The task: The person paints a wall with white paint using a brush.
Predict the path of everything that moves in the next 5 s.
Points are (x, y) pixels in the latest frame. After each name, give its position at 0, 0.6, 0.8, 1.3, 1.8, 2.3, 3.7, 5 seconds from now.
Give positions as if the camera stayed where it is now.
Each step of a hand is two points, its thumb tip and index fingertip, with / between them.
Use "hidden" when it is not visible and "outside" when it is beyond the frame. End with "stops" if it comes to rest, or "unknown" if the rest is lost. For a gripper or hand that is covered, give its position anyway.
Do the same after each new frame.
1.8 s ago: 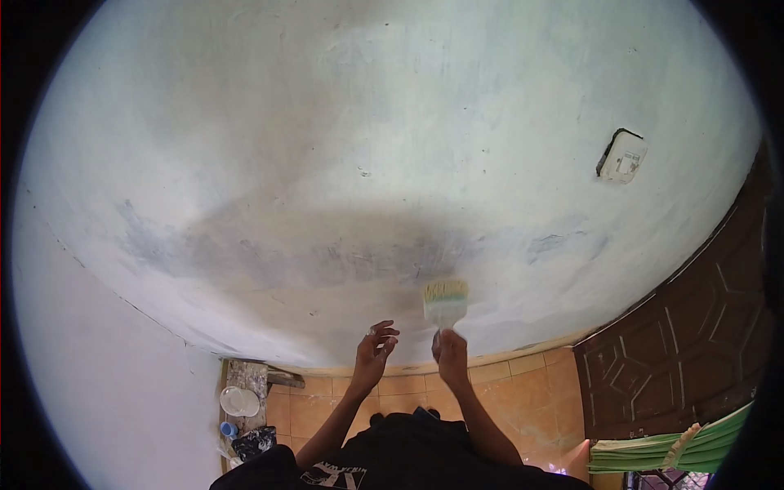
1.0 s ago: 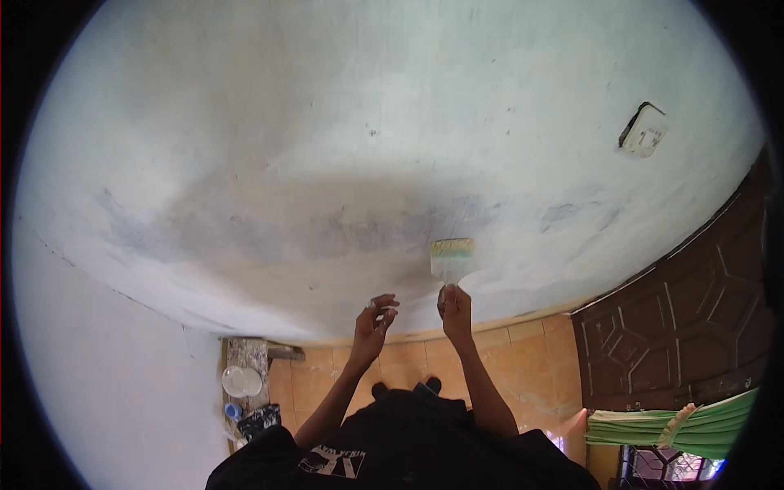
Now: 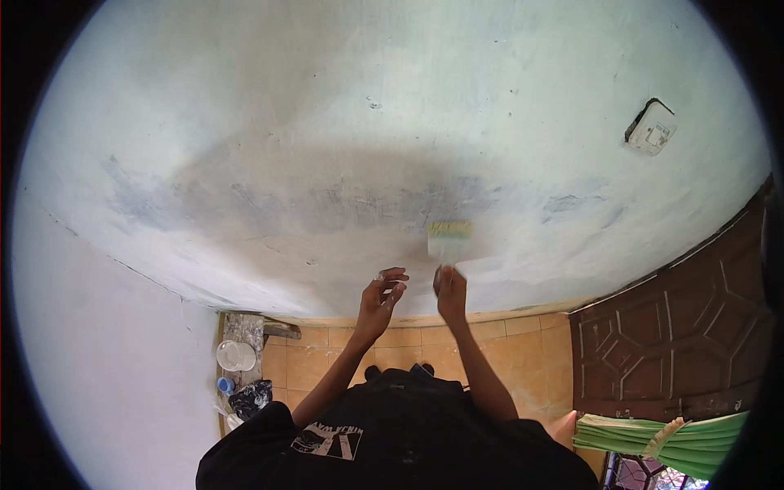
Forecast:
wide paint brush with green and yellow bristles: (450, 243) (441, 254) (477, 203) (502, 204) (528, 206) (555, 207) (569, 213) (540, 248)
left hand: (402, 285)/(401, 273) (393, 278)/(393, 268) (401, 278)/(400, 267) (411, 283)/(412, 270) (421, 300)/(417, 277) (460, 295)/(454, 272) (472, 304)/(463, 282) (477, 308)/(474, 292)
right hand: (448, 263)/(443, 284) (444, 276)/(435, 296) (471, 240)/(458, 263) (494, 240)/(477, 262) (521, 241)/(505, 265) (547, 241)/(533, 263) (560, 247)/(552, 266) (544, 269)/(534, 289)

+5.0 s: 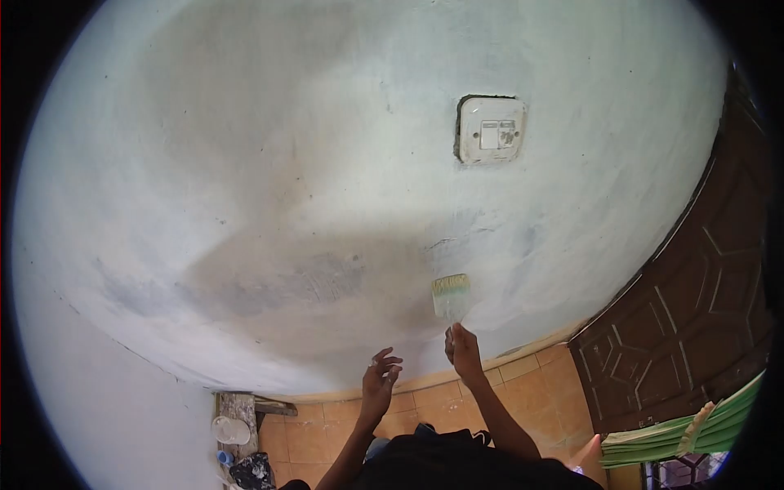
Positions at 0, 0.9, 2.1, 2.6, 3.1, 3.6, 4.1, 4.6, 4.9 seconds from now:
wide paint brush with green and yellow bristles: (451, 298) (471, 267) (527, 253) (519, 263) (514, 272) (508, 265) (515, 245) (511, 245) (493, 286)
left hand: (395, 367)/(392, 352) (386, 368)/(385, 354) (395, 373)/(397, 364) (437, 349)/(437, 336) (460, 337)/(455, 326) (473, 341)/(458, 321) (466, 333)/(457, 320) (468, 325)/(451, 307) (467, 323)/(444, 300)
right hand: (458, 318)/(454, 339) (473, 290)/(465, 315) (518, 286)/(506, 307) (522, 290)/(513, 313) (517, 294)/(512, 316) (514, 290)/(508, 311) (525, 274)/(519, 296) (520, 275)/(514, 297) (503, 303)/(500, 321)

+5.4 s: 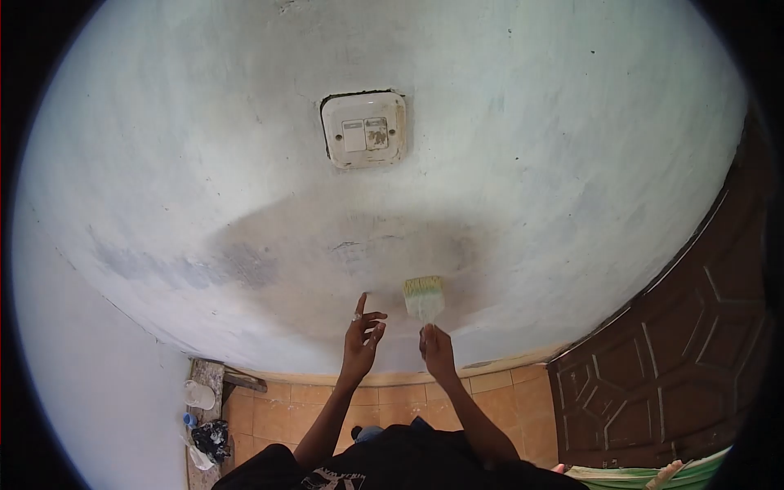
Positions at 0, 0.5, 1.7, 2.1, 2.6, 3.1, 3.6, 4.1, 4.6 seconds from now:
wide paint brush with green and yellow bristles: (424, 299) (428, 300) (441, 256) (431, 279) (436, 271) (430, 264) (431, 259) (429, 262) (442, 264)
left hand: (382, 326)/(364, 296) (385, 325)/(384, 318) (388, 327)/(365, 297) (390, 329)/(367, 300) (390, 333)/(369, 303) unknown
right hand: (430, 319)/(428, 338) (434, 320)/(432, 339) (440, 288)/(435, 312) (435, 308)/(429, 330) (438, 301)/(432, 323) (433, 296)/(428, 318) (435, 293)/(427, 317) (426, 296)/(419, 319) (440, 298)/(431, 323)

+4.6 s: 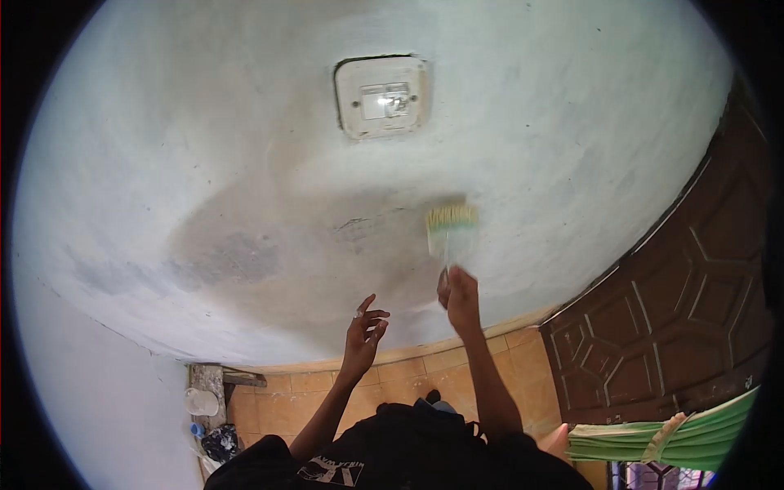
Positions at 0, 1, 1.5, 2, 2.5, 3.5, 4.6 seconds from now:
wide paint brush with green and yellow bristles: (451, 234) (463, 236) (473, 229) (458, 237) (459, 225) (480, 206) (468, 233)
left hand: (386, 324)/(374, 297) (420, 312)/(406, 289) (419, 317)/(403, 293) (421, 311)/(400, 284) (417, 308)/(394, 281) (426, 311)/(408, 285) (437, 312)/(417, 290)
right hand: (453, 269)/(445, 294) (469, 265)/(461, 290) (475, 257)/(470, 281) (467, 266)/(462, 289) (468, 256)/(464, 282) (485, 242)/(478, 268) (472, 259)/(468, 280)

